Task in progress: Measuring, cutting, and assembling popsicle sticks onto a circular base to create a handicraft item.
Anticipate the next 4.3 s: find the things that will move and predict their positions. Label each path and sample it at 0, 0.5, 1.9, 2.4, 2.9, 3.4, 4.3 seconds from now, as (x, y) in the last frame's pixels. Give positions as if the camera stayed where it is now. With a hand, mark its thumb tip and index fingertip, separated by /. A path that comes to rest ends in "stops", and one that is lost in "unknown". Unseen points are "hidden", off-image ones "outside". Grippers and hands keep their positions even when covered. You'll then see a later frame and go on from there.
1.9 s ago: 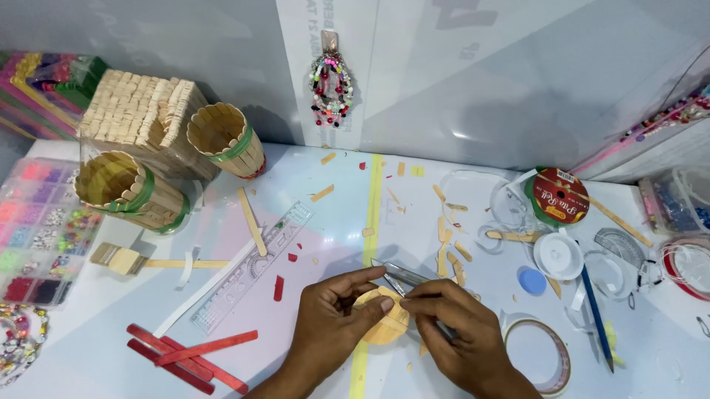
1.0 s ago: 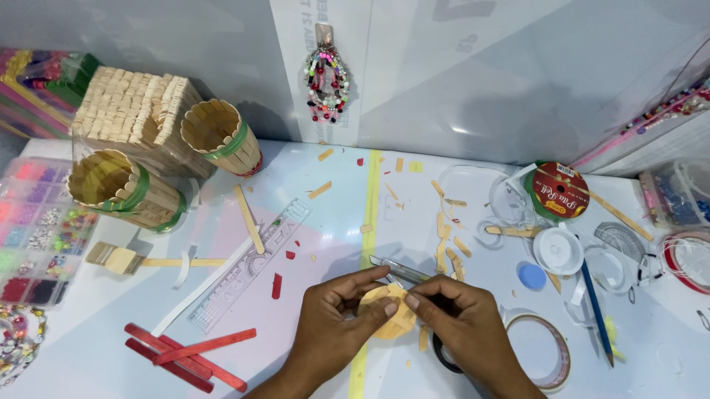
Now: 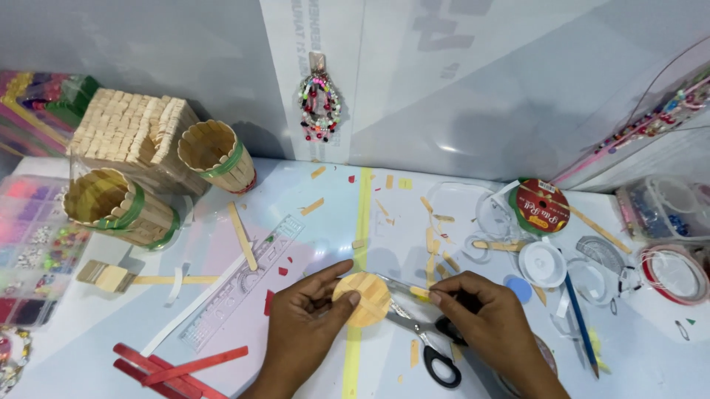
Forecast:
round wooden base: (362, 299) (331, 279) (355, 306) (349, 299) (367, 342) (358, 345) (360, 306)
plain popsicle stick: (499, 245) (499, 245) (502, 234) (513, 243) (389, 301) (394, 302) (383, 305)
short popsicle stick piece: (420, 292) (484, 288) stops
left hand: (355, 295)/(350, 263) (326, 276)/(315, 243) (351, 298)/(355, 268) (343, 291)/(348, 263) (376, 316)/(381, 293) (370, 307)/(373, 304) (357, 296)/(347, 255)
right hand: (435, 296)/(432, 295) (503, 276)/(496, 278) (515, 239)/(512, 237) (537, 246)/(530, 244) (410, 299)/(398, 290) (426, 300)/(413, 284) (401, 318)/(397, 318)

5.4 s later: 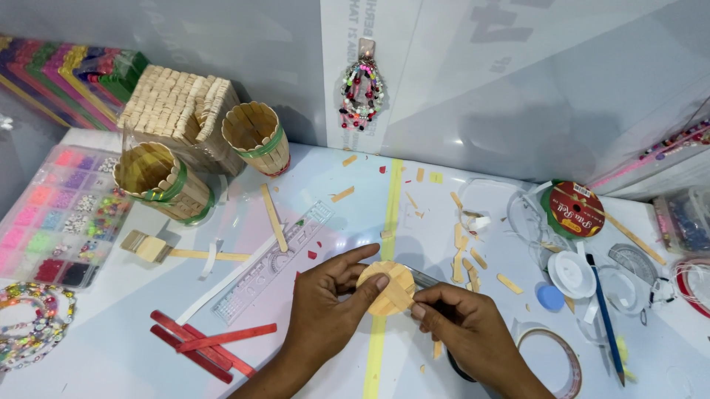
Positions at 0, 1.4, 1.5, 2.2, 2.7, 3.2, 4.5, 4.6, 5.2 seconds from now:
plain popsicle stick: (407, 300) (449, 322) (444, 322) (454, 299) (424, 284) (408, 296) (407, 301) stops
right hand: (415, 311)/(410, 307) (446, 307)/(442, 293) (445, 304)/(445, 290) (474, 288)/(473, 290) (442, 294)/(460, 302) (417, 310)/(421, 306) (414, 309)/(413, 305) (414, 308)/(413, 304) (410, 314)/(409, 306)

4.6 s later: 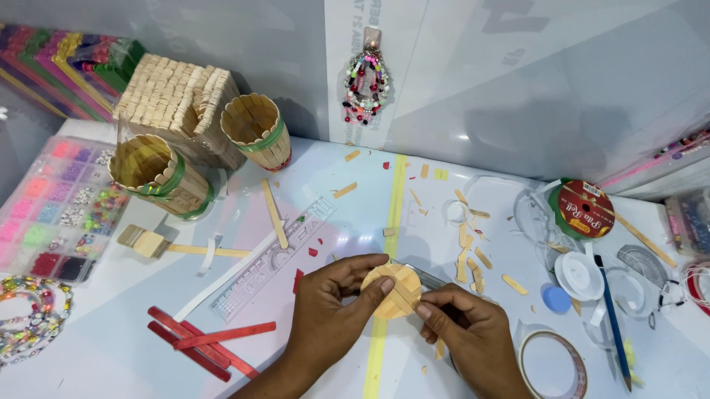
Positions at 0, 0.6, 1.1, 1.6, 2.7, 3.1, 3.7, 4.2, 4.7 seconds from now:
round wooden base: (392, 290) (391, 291) (392, 293) (393, 293) (393, 291) (394, 294) (392, 297) (397, 304) (399, 307)
plain popsicle stick: (410, 303) (409, 304) (410, 305) (410, 306) (415, 297) (415, 298) (412, 303) (423, 314) (418, 311)
left hand: (390, 281)/(387, 258) (390, 282)/(387, 259) (390, 281)/(392, 267) (390, 283)/(393, 269) (390, 281)/(393, 267) (390, 283)/(391, 276) (389, 283)/(388, 280) (396, 290)/(395, 287) (398, 292)/(397, 289)
right hand: (417, 310)/(416, 305) (413, 315)/(412, 307) (413, 315)/(412, 310) (413, 315)/(413, 308) (425, 309)/(427, 294) (421, 311)/(423, 299) (418, 311)/(413, 308) (433, 292)/(419, 318) (414, 309)/(411, 311)

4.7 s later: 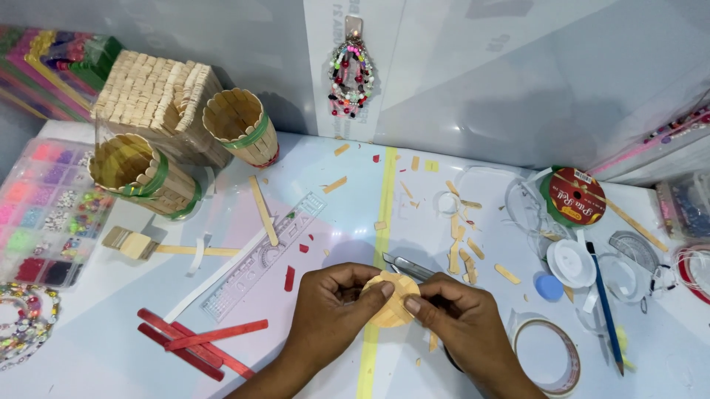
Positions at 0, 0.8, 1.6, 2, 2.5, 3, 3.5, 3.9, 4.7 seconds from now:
round wooden base: (392, 300) (391, 299) (393, 303) (395, 303) (400, 303) (402, 312) (401, 302) (397, 308) (394, 325)
plain popsicle stick: (410, 304) (409, 303) (409, 302) (411, 303) (416, 305) (416, 313) (423, 309) (422, 312) (418, 324)
left hand: (390, 286)/(388, 283) (390, 286)/(393, 282) (392, 288)/(395, 284) (396, 292)/(399, 286) (405, 308)/(407, 299) (406, 317)/(408, 303) (390, 300)/(394, 288) (409, 310)/(409, 298) (423, 330)/(419, 327)
right hand: (406, 302)/(404, 304) (409, 306)/(406, 301) (408, 304)/(408, 306) (407, 304)/(405, 304) (416, 312)/(413, 299) (416, 317)/(417, 306) (422, 317)/(426, 309) (419, 319)/(421, 313) (420, 330)/(418, 328)

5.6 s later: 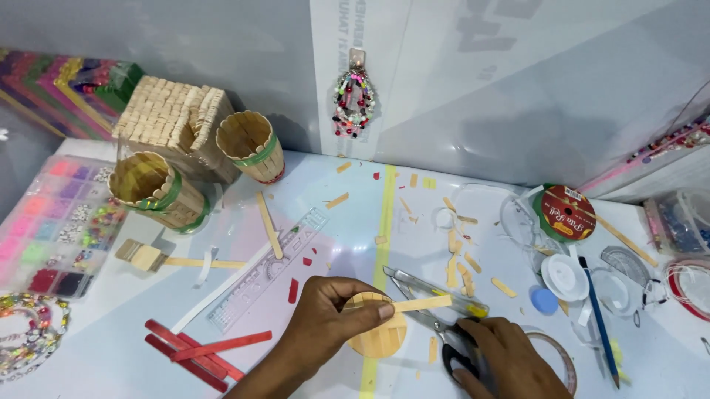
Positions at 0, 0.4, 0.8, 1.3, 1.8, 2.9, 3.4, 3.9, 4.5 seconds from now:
round wooden base: (376, 327) (370, 325) (368, 322) (370, 325) (381, 336) stops
plain popsicle stick: (408, 305) (404, 302) (402, 299) (404, 303) (413, 317) (410, 322) (408, 321) (408, 320) (384, 325)
black-handled scissors: (442, 329) (445, 330) (496, 318) (464, 359) (422, 345) (425, 345) (425, 346) (427, 346) (437, 347)
left hand: (391, 309)/(393, 309) (386, 307)/(387, 309) (383, 304)/(386, 306) (386, 308)/(387, 308) (401, 321)/(401, 320) (402, 324)/(399, 326) (401, 324)/(401, 323) stops
right hand: (456, 371)/(462, 319) (460, 362)/(460, 319) (509, 355)/(508, 323) (474, 389)/(471, 349) (440, 385)/(425, 349) (449, 380)/(433, 346) (451, 382)/(434, 344) (450, 380)/(434, 344) (449, 388)/(438, 353)

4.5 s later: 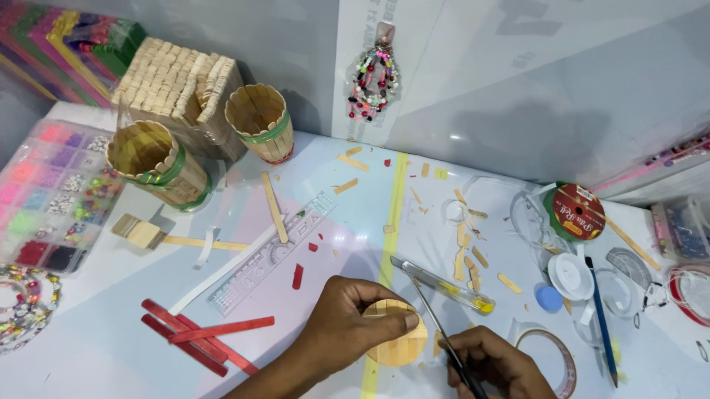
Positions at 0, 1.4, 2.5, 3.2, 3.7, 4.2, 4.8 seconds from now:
round wooden base: (395, 332) (402, 334) (416, 318) (412, 311) (408, 308) (404, 304) (400, 312)
plain popsicle stick: (395, 317) (401, 316) (417, 304) (415, 299) (410, 297) (408, 293) (406, 300)
black-handled scissors: (447, 341) (451, 293) stops
left hand: (416, 318)/(417, 315) (425, 321)/(421, 325) (402, 303)/(408, 280) (399, 301)/(400, 272) (396, 298)/(397, 268) (397, 294)/(396, 267) (404, 295)/(400, 267)
right hand: (452, 381)/(441, 346) (423, 316)/(417, 313) (438, 305)/(435, 300) (437, 301)/(437, 298) (434, 299)/(434, 300) (427, 302)/(429, 295) (427, 308)/(430, 307)

